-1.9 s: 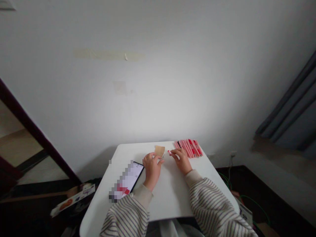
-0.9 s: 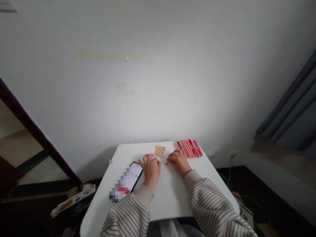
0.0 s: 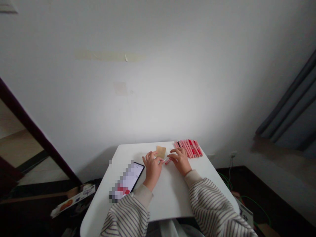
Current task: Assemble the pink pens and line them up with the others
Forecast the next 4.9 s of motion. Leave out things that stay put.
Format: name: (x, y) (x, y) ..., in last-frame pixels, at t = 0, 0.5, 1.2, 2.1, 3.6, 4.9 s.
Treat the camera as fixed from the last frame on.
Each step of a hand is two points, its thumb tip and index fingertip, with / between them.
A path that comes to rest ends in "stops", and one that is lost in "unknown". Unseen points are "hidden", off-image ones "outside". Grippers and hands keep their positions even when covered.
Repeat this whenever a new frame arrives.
pink pen front barrel: (156, 157) (153, 159) (150, 156) (150, 156) (156, 156) (149, 156)
left hand: (162, 162)/(163, 162) (157, 160)/(156, 158) (153, 159)/(153, 157) (152, 157)/(153, 158) (159, 157)/(159, 156) (149, 157)/(148, 158)

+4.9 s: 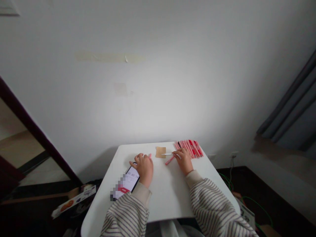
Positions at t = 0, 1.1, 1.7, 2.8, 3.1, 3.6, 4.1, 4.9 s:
pink pen front barrel: (150, 156) (157, 156) (162, 157) stops
pink pen rear barrel: (169, 161) (169, 161) (169, 161) (169, 161) (169, 161) (169, 159) (174, 151) (168, 156)
left hand: (150, 157)/(148, 159) (156, 157)/(156, 155) (160, 158)/(161, 156) (158, 157)/(158, 157) stops
right hand: (174, 153)/(172, 153) (174, 153)/(173, 152) (171, 156)/(169, 155) (173, 155)/(173, 147) (172, 159)/(169, 157) (170, 157)/(169, 157) (177, 152)/(175, 151) (172, 155)/(171, 154)

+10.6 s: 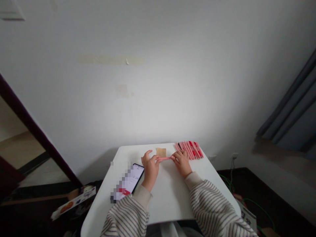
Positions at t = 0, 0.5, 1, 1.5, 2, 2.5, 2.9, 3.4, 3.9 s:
pink pen front barrel: (161, 159) (163, 159) (175, 159) (177, 160) (176, 161) (176, 161) (175, 161) (170, 157) (171, 157)
pink pen rear barrel: (170, 158) (173, 157) (185, 154) (186, 156) (186, 155) (186, 154) (182, 152) (180, 154) (180, 154)
tan square paper pad: (161, 153) (161, 153) (161, 153) (161, 153) (161, 153) (161, 153) (160, 155) (160, 155) (164, 161)
left hand: (159, 160)/(160, 158) (161, 159)/(161, 159) (166, 164)/(164, 160) (165, 168)/(162, 160) (165, 168)/(162, 160) (165, 168)/(162, 160) (165, 168)/(162, 160) (163, 165)/(162, 162) (161, 165)/(162, 162)
right hand: (171, 157)/(171, 158) (172, 156)/(174, 157) (190, 147)/(182, 151) (193, 148)/(188, 156) (193, 148)/(186, 156) (191, 147)/(186, 153) (183, 149)/(180, 146) (175, 153)/(176, 154) (171, 157)/(171, 157)

